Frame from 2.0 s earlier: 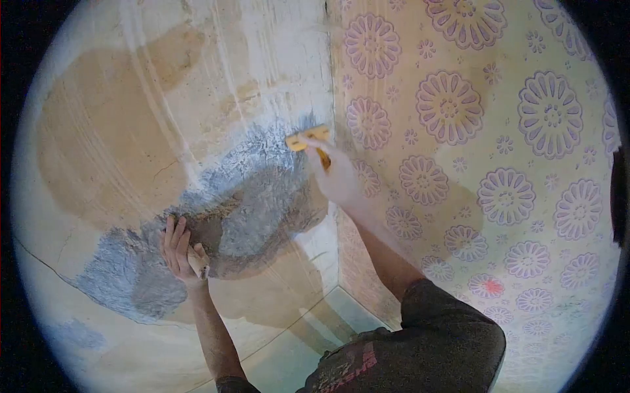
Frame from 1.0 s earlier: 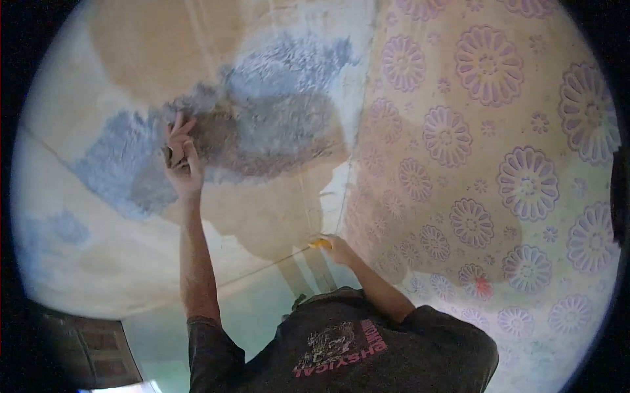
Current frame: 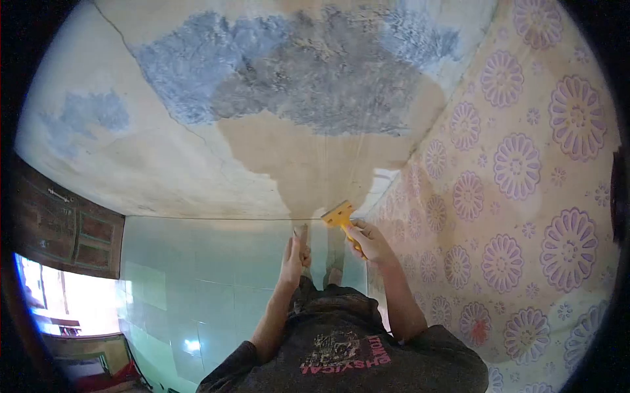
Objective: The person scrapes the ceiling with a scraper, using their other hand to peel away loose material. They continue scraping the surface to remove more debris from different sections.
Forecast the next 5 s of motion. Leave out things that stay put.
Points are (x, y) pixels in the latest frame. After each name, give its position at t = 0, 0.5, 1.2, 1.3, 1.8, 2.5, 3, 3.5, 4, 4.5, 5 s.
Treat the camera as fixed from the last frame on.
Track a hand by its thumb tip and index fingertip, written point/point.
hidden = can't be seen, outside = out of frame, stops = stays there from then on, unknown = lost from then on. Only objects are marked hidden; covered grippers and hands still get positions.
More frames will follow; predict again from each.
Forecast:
yellow scraper: (343, 220) (295, 222) (307, 137) (307, 130) (310, 129) (301, 129) (298, 128) (298, 135) (284, 122) (289, 128) (285, 132)
small wooden-handled putty knife: (297, 236) (280, 214) hidden hidden hidden (301, 147) (290, 144) (284, 148) (281, 142) (276, 142) (272, 147)
left hand: (297, 236)/(305, 241) (287, 220)/(292, 226) (303, 143)/(325, 141) (306, 136)/(327, 131) (304, 134)/(321, 132) (302, 137)/(320, 128) (297, 136)/(308, 135) (295, 140)/(301, 144) (285, 130)/(300, 127) (283, 131)/(291, 135) (281, 137)/(287, 145)
right hand: (348, 229)/(344, 226) (296, 239)/(293, 240) (311, 148)/(318, 143) (315, 140)/(320, 134) (316, 144)/(320, 136) (308, 139)/(310, 128) (301, 142)/(305, 128) (301, 150)/(305, 141) (290, 136)/(289, 122) (292, 141)/(297, 130) (290, 145)/(295, 134)

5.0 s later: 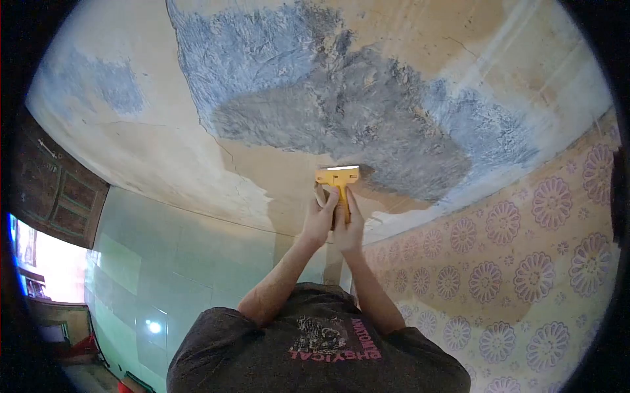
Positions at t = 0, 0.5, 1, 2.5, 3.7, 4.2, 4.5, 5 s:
yellow scraper: (340, 183) (348, 173) (322, 162) (356, 175) (358, 171) (359, 173) (286, 159) (328, 176)
small wooden-handled putty knife: (321, 196) (337, 189) (305, 179) (339, 191) (341, 187) (338, 188) (275, 176) (314, 191)
left hand: (335, 189)/(337, 197) (344, 184)/(354, 184) (319, 169)/(326, 175) (353, 185)/(355, 191) (355, 181)/(361, 182) (350, 180)/(357, 180) (290, 170)/(300, 166) (324, 185)/(332, 186)
right hand: (344, 203)/(348, 187) (353, 191)/(356, 174) (330, 185)/(332, 180) (362, 198)/(363, 189) (364, 195)/(366, 187) (363, 190)/(364, 183) (298, 180)/(304, 172) (335, 197)/(338, 192)

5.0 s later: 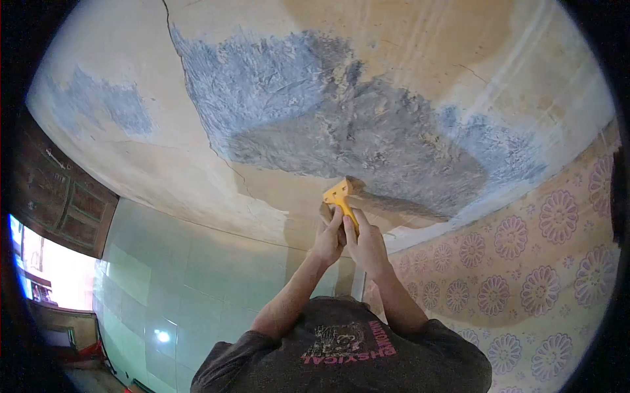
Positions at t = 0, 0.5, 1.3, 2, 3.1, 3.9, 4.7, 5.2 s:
yellow scraper: (340, 198) (341, 202) (347, 195) (342, 198) (342, 189) (361, 196) stops
small wooden-handled putty knife: (326, 213) (321, 211) (328, 210) (318, 203) (314, 196) (334, 202) (338, 207) (332, 201)
left hand: (335, 207)/(343, 208) (336, 208)/(335, 216) (344, 205)/(345, 211) (334, 205)/(327, 218) (338, 196)/(338, 198) (357, 204)/(357, 203) (358, 204)/(361, 200) (354, 202)/(353, 205)
right hand: (346, 220)/(349, 214) (342, 218)/(340, 213) (351, 218)/(354, 211) (339, 214)/(332, 211) (342, 207)/(342, 200) (360, 215)/(359, 207) (367, 216)/(369, 207) (358, 214)/(359, 206)

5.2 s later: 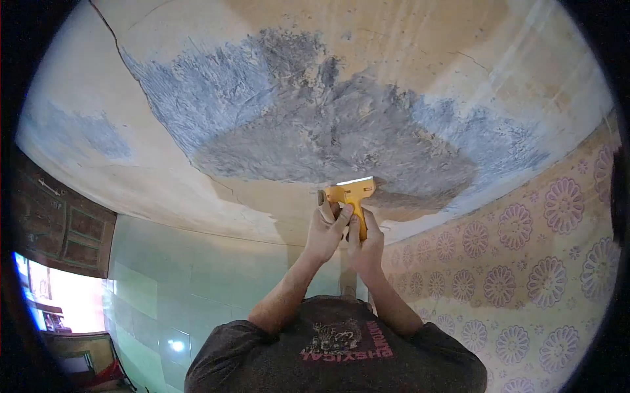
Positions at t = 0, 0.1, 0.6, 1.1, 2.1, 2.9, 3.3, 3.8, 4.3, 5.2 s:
yellow scraper: (352, 197) (352, 199) (332, 217) (323, 198) (317, 213) (321, 199) (310, 211) (335, 194) (334, 193) (346, 192)
small wooden-handled putty knife: (325, 206) (325, 205) (307, 228) (300, 212) (292, 227) (295, 204) (286, 215) (310, 209) (305, 201) (329, 215)
left hand: (348, 206)/(347, 209) (345, 207)/(342, 212) (326, 226)/(322, 232) (319, 205)/(324, 207) (314, 225)/(313, 231) (316, 207)/(319, 209) (304, 220)/(295, 219) (332, 205)/(335, 209) (326, 203)/(328, 199) (345, 207)/(354, 206)
right hand: (353, 219)/(354, 208) (349, 219)/(346, 211) (335, 235)/(331, 227) (325, 222)/(331, 210) (322, 235)/(321, 225) (323, 215)/(324, 208) (307, 228)/(299, 223) (340, 218)/(347, 204) (333, 211)/(338, 200) (349, 216)/(355, 195)

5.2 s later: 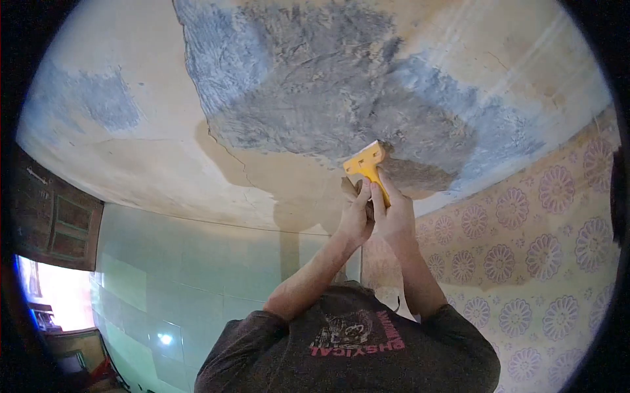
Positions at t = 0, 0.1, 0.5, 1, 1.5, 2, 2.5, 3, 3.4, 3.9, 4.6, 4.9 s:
yellow scraper: (368, 167) (366, 166) (354, 162) (352, 161) (385, 164) (386, 162) (401, 166) (377, 160) (367, 160) (377, 156) stops
small wooden-handled putty knife: (349, 190) (346, 189) (339, 184) (341, 183) (365, 183) (368, 179) (384, 184) (363, 180) (356, 182) (358, 175) (353, 180) (354, 178)
left hand: (366, 181)/(373, 181) (364, 180)/(372, 180) (359, 183)/(366, 176) (357, 177)/(367, 174) (385, 179)/(392, 177) (380, 175)/(390, 172) (390, 175)/(403, 171) (374, 171)/(388, 165) (366, 169)/(378, 161) (364, 165)/(383, 161) (364, 169)/(383, 166) (366, 169)/(383, 168)
right hand: (374, 188)/(378, 169) (371, 186)/(376, 167) (368, 180)/(371, 164) (363, 186)/(364, 167) (393, 187)/(395, 166) (395, 185)/(398, 167) (406, 185)/(408, 167) (394, 180)/(396, 160) (382, 183)/(383, 158) (385, 180)/(394, 165) (383, 182)/(393, 171) (380, 186)/(390, 173)

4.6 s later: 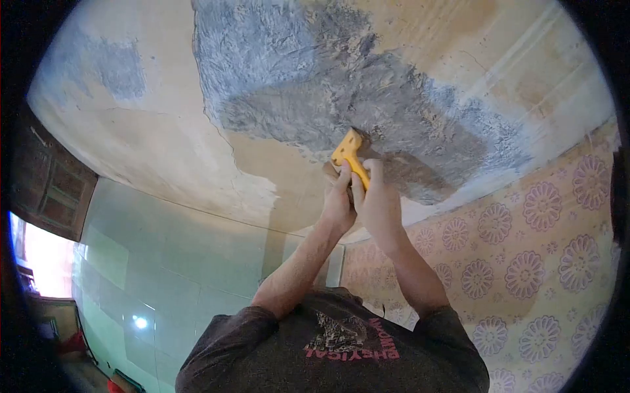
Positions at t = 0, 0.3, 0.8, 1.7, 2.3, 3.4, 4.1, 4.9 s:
yellow scraper: (350, 154) (353, 155) (351, 158) (345, 158) (350, 159) (323, 156) (320, 156) (347, 175)
small wooden-handled putty knife: (331, 173) (332, 171) (331, 174) (324, 173) (329, 172) (305, 168) (301, 168) (326, 184)
left hand: (343, 163)/(362, 164) (344, 163)/(362, 165) (344, 165)/(360, 168) (339, 164)/(351, 165) (338, 162)/(355, 163) (319, 161)/(336, 159) (313, 162)/(329, 163) (335, 174)/(342, 179)
right hand: (358, 176)/(370, 167) (355, 179)/(367, 168) (354, 182)/(366, 170) (351, 180)/(363, 168) (350, 179)/(363, 170) (332, 177)/(342, 172) (327, 179)/(336, 175) (344, 192)/(353, 190)

